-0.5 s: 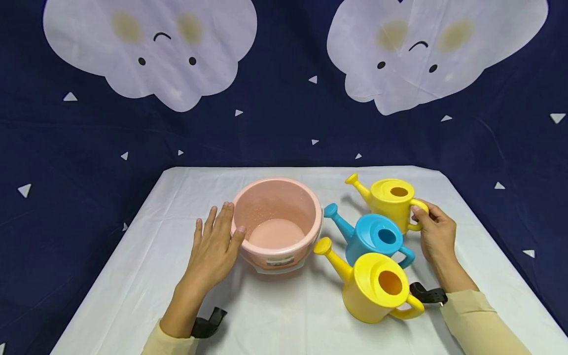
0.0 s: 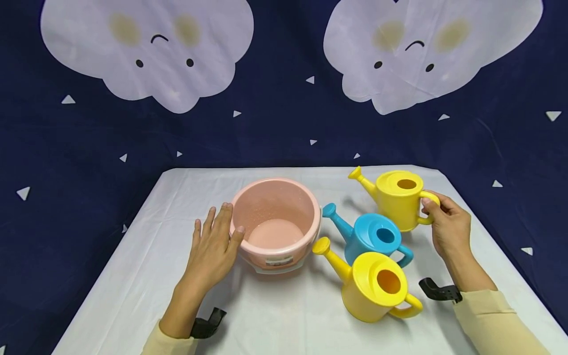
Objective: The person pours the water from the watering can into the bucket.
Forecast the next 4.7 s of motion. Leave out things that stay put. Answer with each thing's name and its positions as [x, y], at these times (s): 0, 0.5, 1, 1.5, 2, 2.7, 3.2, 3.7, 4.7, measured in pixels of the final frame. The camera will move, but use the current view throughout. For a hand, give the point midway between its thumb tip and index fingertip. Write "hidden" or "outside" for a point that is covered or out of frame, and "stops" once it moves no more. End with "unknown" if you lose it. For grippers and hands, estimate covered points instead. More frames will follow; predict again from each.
yellow watering can: [398, 198] [407, 191] [410, 183] [404, 182] [393, 186] [380, 194] [370, 197] [365, 194] [363, 191]
right hand: [425, 195] [437, 185] [445, 177] [440, 174] [431, 177] [416, 180] [404, 181] [394, 174] [385, 167]

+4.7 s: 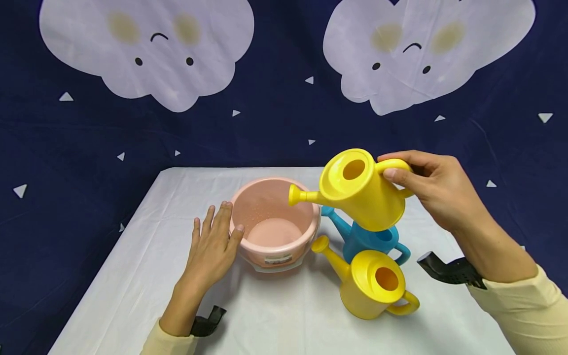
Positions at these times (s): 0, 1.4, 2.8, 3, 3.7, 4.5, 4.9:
right hand: [385, 166] [373, 158] [368, 158] stops

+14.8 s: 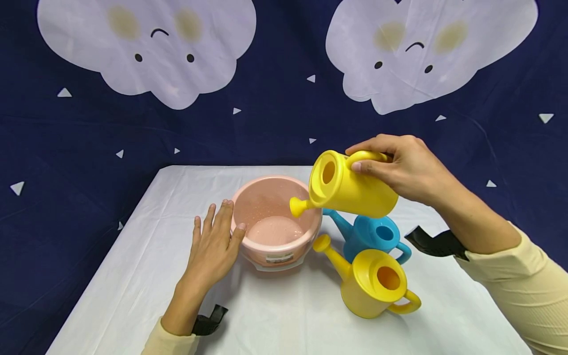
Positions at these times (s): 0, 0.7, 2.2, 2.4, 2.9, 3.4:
yellow watering can: [354, 183] [354, 184] [365, 181] [366, 180] [376, 178] [386, 174]
right hand: [350, 159] [350, 159] [380, 157] [384, 157] [403, 157] [419, 155]

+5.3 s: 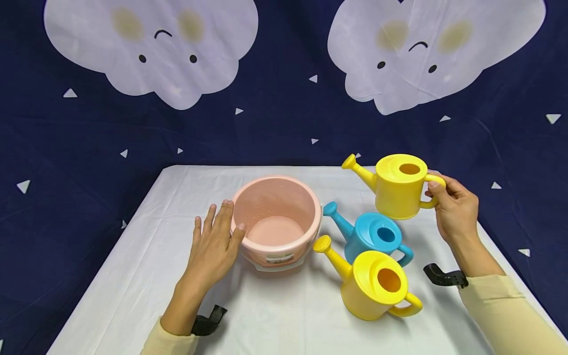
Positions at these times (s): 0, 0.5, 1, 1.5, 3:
yellow watering can: [399, 185] [394, 191] [387, 193] [383, 196] [375, 201]
right hand: [430, 178] [423, 185] [415, 190] [410, 194] [400, 204]

